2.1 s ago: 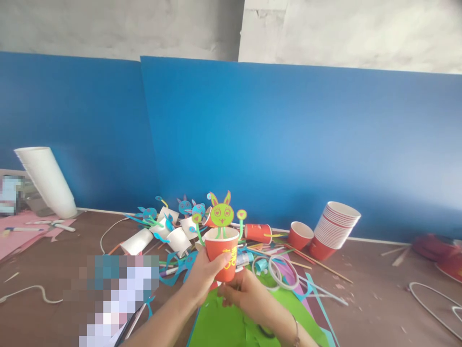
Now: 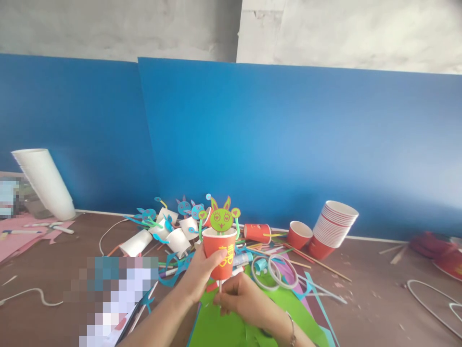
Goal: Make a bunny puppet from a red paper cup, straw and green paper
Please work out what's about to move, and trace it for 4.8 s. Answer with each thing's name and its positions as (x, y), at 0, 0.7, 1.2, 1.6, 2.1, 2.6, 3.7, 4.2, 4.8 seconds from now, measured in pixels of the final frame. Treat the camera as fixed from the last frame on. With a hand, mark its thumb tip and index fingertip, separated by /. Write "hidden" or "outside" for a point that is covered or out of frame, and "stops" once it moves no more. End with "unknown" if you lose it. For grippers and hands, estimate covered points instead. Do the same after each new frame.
red cup bunny puppet: (219, 251) (221, 251) (212, 242) (214, 241) (211, 238) (213, 240) (228, 257) (224, 249) (179, 209)
black-handled scissors: hidden (259, 315) (259, 315) (253, 304) (251, 300) (258, 292) (249, 301) (249, 300) (254, 294)
left hand: (226, 249)/(227, 241) (230, 253)/(231, 248) (221, 241)/(222, 232) (221, 242)/(219, 226) (219, 238)/(216, 221) (219, 240)/(218, 224) (234, 264)/(232, 245) (228, 253)/(227, 234) (182, 209)/(163, 199)
right hand: (213, 300)/(221, 316) (218, 294)/(220, 307) (274, 304)/(265, 294) (275, 318)/(257, 291) (273, 319)/(253, 296) (274, 305)/(255, 288) (259, 316)/(248, 312) (258, 317)/(247, 308) (259, 309)/(252, 292)

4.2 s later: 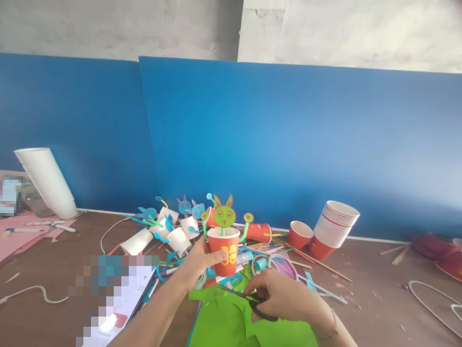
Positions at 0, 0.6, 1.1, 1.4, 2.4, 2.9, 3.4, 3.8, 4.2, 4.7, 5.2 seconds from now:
red cup bunny puppet: (224, 249) (179, 209) (177, 210) (175, 213) stops
red cup bunny puppet: (259, 232) (259, 232) (259, 232) (259, 232) (220, 222) (200, 222) stops
black-handled scissors: (249, 300) (254, 293) (241, 296) (240, 299) (242, 303) (242, 303) (242, 303) (245, 303) (250, 275) (259, 262) (257, 262)
left hand: (228, 252)/(227, 234) (182, 209)/(163, 199) (182, 212)/(167, 197) (199, 223)/(195, 203) (228, 286)/(241, 282) (227, 281)/(237, 281) (228, 283)/(238, 285) (232, 288)/(239, 288) outside (251, 320)/(252, 300) (231, 330)/(220, 308)
right hand: (258, 316)/(247, 307) (259, 308)/(252, 291) (244, 309)/(246, 298) (250, 312)/(242, 289) (232, 228)/(230, 228) (229, 223)/(227, 211) (253, 268)/(245, 266) (247, 311)/(239, 290) (254, 288)/(243, 268) (260, 268)/(255, 251) (260, 270)/(253, 254)

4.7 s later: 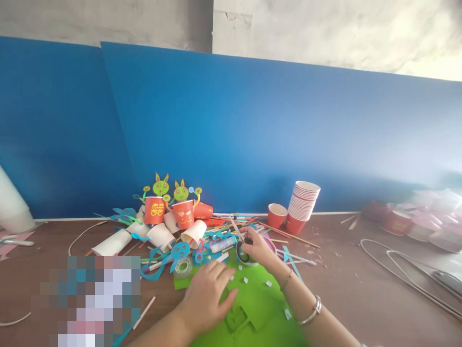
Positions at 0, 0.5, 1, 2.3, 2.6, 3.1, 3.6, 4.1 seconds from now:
left hand: (236, 293)/(237, 277) (220, 309)/(208, 292) (238, 301)/(235, 268) outside/(264, 344) unknown
right hand: (243, 247)/(238, 234) (244, 250)/(237, 237) (243, 250)/(236, 237) (249, 249)/(241, 239) (241, 253)/(233, 252) (245, 270)/(233, 266) (258, 254)/(250, 252) (269, 241)/(260, 238)

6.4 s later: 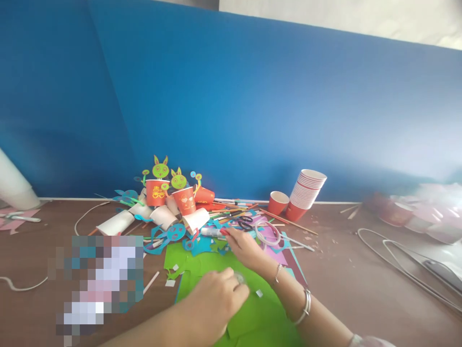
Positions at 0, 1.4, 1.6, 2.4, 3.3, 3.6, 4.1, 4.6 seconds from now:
small clear tape roll: (238, 280) (240, 308) (241, 309) (246, 304) (243, 307) (242, 308) (228, 257) (229, 258)
white marker with red end: (215, 232) (260, 245) (263, 255) (269, 256) (262, 258) (263, 258) (267, 261) (259, 256)
left hand: (221, 307)/(243, 303) (237, 342)/(254, 321) (242, 334)/(250, 312) (244, 325)/(251, 297) unknown
right hand: (228, 234)/(222, 237) (244, 247)/(243, 248) (240, 247)/(239, 257) (244, 243)/(245, 253) (240, 250)/(242, 257) (240, 251)/(241, 257) (240, 249)/(239, 257) (238, 250)/(240, 261)

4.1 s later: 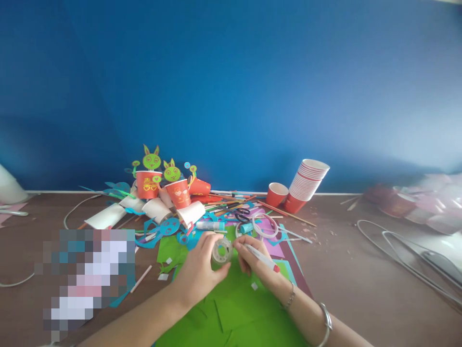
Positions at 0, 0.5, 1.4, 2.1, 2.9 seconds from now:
small clear tape roll: (222, 252) (223, 252) (220, 247) (219, 244) (231, 270)
white marker with red end: (261, 257) (252, 253) (259, 266) (256, 272) (272, 255)
left hand: (224, 261)/(226, 240) (227, 263)/(227, 241) (228, 255)/(219, 237) (229, 252)/(216, 237) (233, 287)/(234, 252)
right hand: (235, 243)/(234, 250) (233, 244)/(235, 254) (232, 246)/(233, 256) (230, 249)/(229, 257) (247, 237)/(249, 253)

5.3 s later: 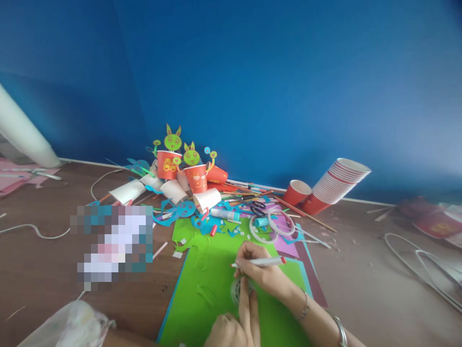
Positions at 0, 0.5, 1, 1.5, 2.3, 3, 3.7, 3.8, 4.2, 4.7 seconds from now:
white marker with red end: (260, 262) (261, 258) (234, 258) (224, 259) (217, 260) (231, 251) (249, 255) (251, 254) (263, 262) (279, 276)
right hand: (235, 260)/(241, 265) (237, 253)/(243, 261) (220, 266)/(237, 272) (215, 270)/(231, 275) (211, 269)/(225, 279) (223, 255)/(237, 264) (238, 250)/(251, 261) (240, 250)/(252, 262) (249, 254)/(259, 269) (261, 263)/(269, 281)

